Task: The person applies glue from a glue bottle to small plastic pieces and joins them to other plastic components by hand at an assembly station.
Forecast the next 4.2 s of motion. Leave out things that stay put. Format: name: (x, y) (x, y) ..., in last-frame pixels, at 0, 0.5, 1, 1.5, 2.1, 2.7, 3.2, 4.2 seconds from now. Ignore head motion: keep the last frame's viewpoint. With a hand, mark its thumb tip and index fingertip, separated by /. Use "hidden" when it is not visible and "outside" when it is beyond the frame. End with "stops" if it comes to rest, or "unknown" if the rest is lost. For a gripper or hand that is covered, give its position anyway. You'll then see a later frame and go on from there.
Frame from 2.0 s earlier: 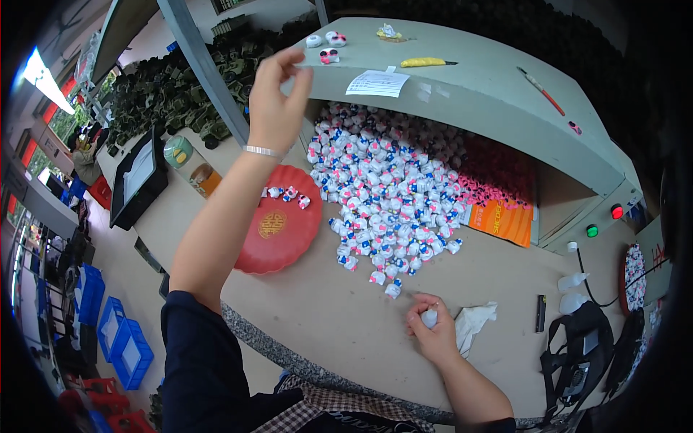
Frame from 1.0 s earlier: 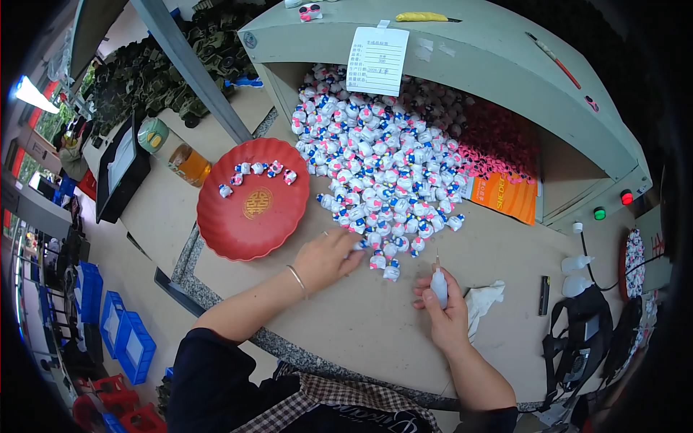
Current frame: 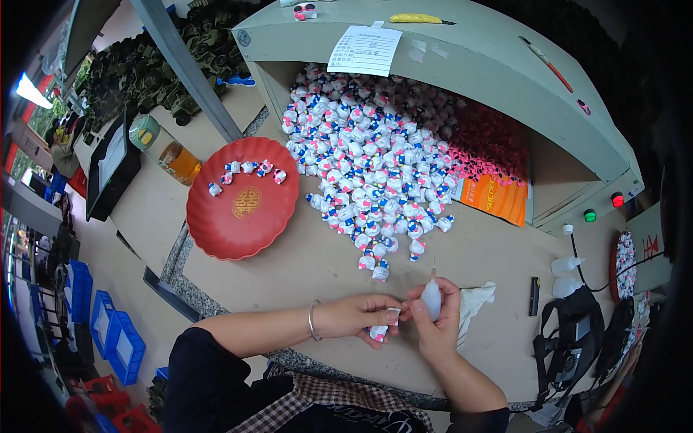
translucent glue bottle: (431, 299) (464, 292) (438, 310) stops
white cat figurine: (392, 316) (380, 287) (381, 289) (382, 287) (382, 288) (381, 286) (382, 287) (386, 289)
white cat figurine: (378, 333) (370, 308) hidden hidden hidden hidden hidden (362, 298)
left hand: (396, 313)/(402, 315) (373, 285)/(391, 279) (371, 293)/(386, 276) (372, 293)/(385, 273) (372, 294)/(385, 275) (371, 291)/(383, 271) (372, 294)/(384, 273) (378, 300)/(387, 278)
right hand: (413, 304)/(422, 282) (470, 295)/(467, 287) (440, 316)/(446, 299) (439, 317)/(445, 303) (437, 314)/(446, 302) (444, 314)/(451, 302) (440, 314)/(445, 303) (441, 314)/(445, 300)

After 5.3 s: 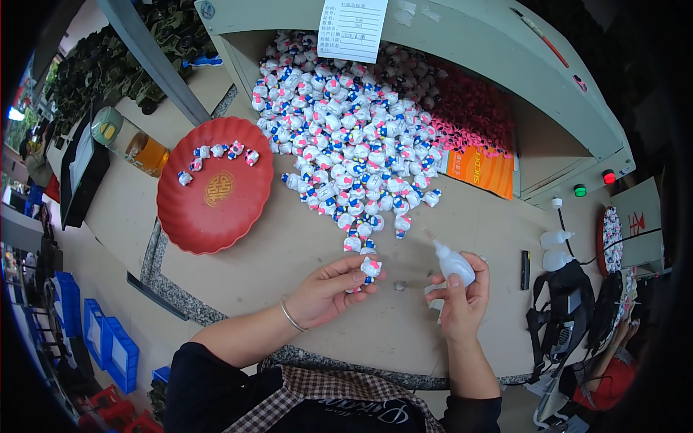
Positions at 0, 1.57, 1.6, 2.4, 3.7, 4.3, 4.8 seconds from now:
translucent glue bottle: (455, 266) (427, 292) (427, 292) (415, 289) (393, 330) (399, 327) (400, 331)
white cat figurine: (370, 268) (382, 289) (381, 289) (382, 285) (363, 260) stops
white cat figurine: (354, 288) (356, 295) (356, 294) (354, 291) (339, 269) stops
tiny pink sunglasses: hidden (394, 284) (394, 284) (381, 292) (390, 309) (392, 306) (393, 299)
left hand: (358, 275)/(373, 258) (373, 298)/(386, 277) (372, 299)/(385, 278) (372, 297)/(382, 272) (349, 269)/(360, 247) stops
right hand: (455, 272)/(460, 262) (402, 288)/(405, 282) (401, 289)/(405, 282) (391, 293)/(396, 290) (403, 319)/(398, 307) (410, 313)/(400, 303) (412, 314)/(399, 304)

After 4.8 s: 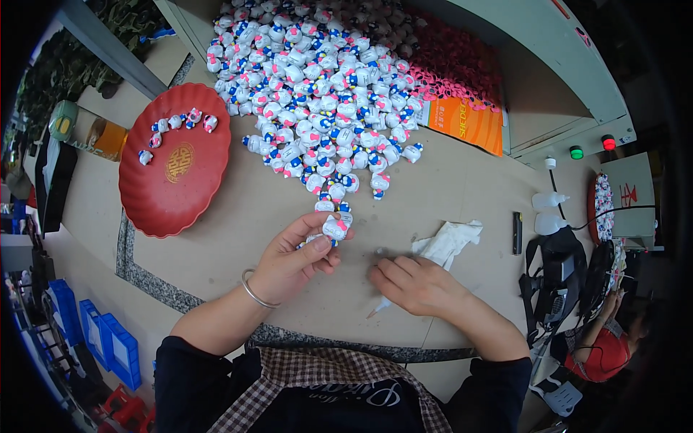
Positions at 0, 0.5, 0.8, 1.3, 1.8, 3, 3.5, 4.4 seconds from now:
translucent glue bottle: (384, 303) (380, 295) (421, 265) (431, 265) (415, 279) (394, 270) (402, 263) (394, 249)
white cat figurine: (336, 228) (335, 228) (355, 254) (354, 251) (356, 251) (358, 256) (350, 245) (146, 164)
white cat figurine: (311, 241) (311, 239) (327, 260) (326, 258) (329, 259) (331, 261) (332, 263) (344, 252)
tiny pink sunglasses: (375, 268) (376, 260) (379, 252) (403, 249) (372, 266) (361, 263) (348, 240) (149, 163)
left hand: (322, 242)/(334, 215) (323, 241)/(334, 214) (344, 265)/(355, 238) (347, 266)/(355, 240) (352, 267)/(358, 239) (347, 266)/(359, 243) (334, 244)/(354, 228) (329, 252)/(354, 236)
right hand: (397, 283)/(382, 273) (386, 279)/(380, 265) (387, 262)/(389, 252) (399, 257)/(398, 243) (382, 274)/(380, 265) (363, 267)/(366, 251) (374, 262)/(376, 244) (380, 264)/(384, 220)

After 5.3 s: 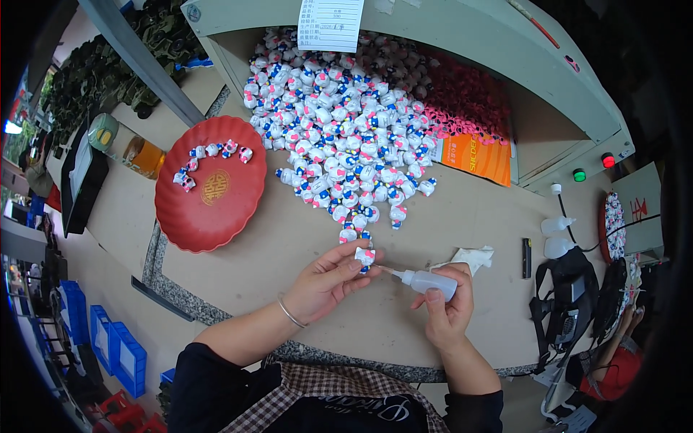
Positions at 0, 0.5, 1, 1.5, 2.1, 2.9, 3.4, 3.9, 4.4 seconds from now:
translucent glue bottle: (430, 284) (431, 282) (425, 284) (432, 283) (427, 283) (468, 252) (471, 147) (477, 122) (486, 151)
left hand: (354, 262)/(367, 240) (354, 264)/(368, 243) (357, 266)/(372, 248) (357, 268)/(369, 245) (362, 278)/(371, 250) (363, 280)/(371, 252) (356, 279)/(364, 250) stops
right hand: (429, 289)/(436, 272) (428, 285)/(436, 272) (424, 288)/(431, 273) (429, 287)/(436, 275) (429, 288)/(432, 272) (458, 253)/(464, 241) (474, 149)/(475, 131) (474, 128)/(476, 109) (481, 154)/(477, 138)

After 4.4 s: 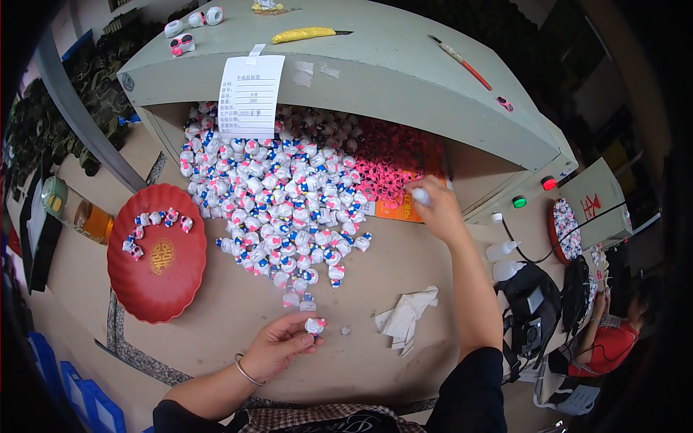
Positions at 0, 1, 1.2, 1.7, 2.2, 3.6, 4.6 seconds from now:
translucent glue bottle: (421, 196) (370, 330) (371, 337) (365, 332) (372, 330) (365, 320) (365, 306)
white cat figurine: (314, 326) (328, 334) (324, 336) (326, 340) (324, 333) (203, 257) (151, 215)
white cat figurine: (307, 305) (307, 305) (307, 305) (307, 305) (307, 305) (307, 305) (295, 313)
white cat figurine: (291, 299) (291, 299) (291, 299) (291, 299) (291, 299) (291, 299) (289, 328)
left hand: (308, 339)/(313, 313) (322, 350)/(332, 324) (319, 353)/(329, 326) (318, 355)/(330, 331) (318, 351)/(326, 322) (222, 289)/(235, 265) (289, 294)/(306, 294)
right hand: (417, 200)/(411, 185) (348, 331)/(344, 316) (348, 334)/(343, 320) (341, 332)/(346, 324) (349, 332)/(355, 328) (340, 323)/(344, 306) (356, 312)/(358, 285)

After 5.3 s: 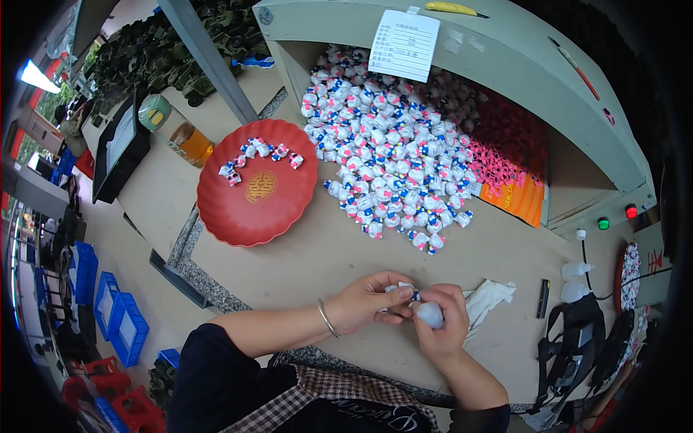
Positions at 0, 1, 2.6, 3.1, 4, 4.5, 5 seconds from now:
translucent glue bottle: (430, 314) (476, 307) (450, 306) (454, 306) (460, 306) (513, 222) (489, 207)
white cat figurine: (407, 291) (400, 279) (400, 276) (401, 278) stops
left hand: (407, 291)/(412, 288) (392, 282)/(407, 271) (390, 282)/(403, 264) (392, 287)/(403, 265) (397, 291)/(406, 266) stops
right hand: (417, 304)/(425, 290) (471, 315)/(474, 299) (447, 308)/(457, 297) (452, 310)/(460, 297) (456, 308)/(466, 296) (501, 219)/(505, 214) (490, 210)/(498, 200)

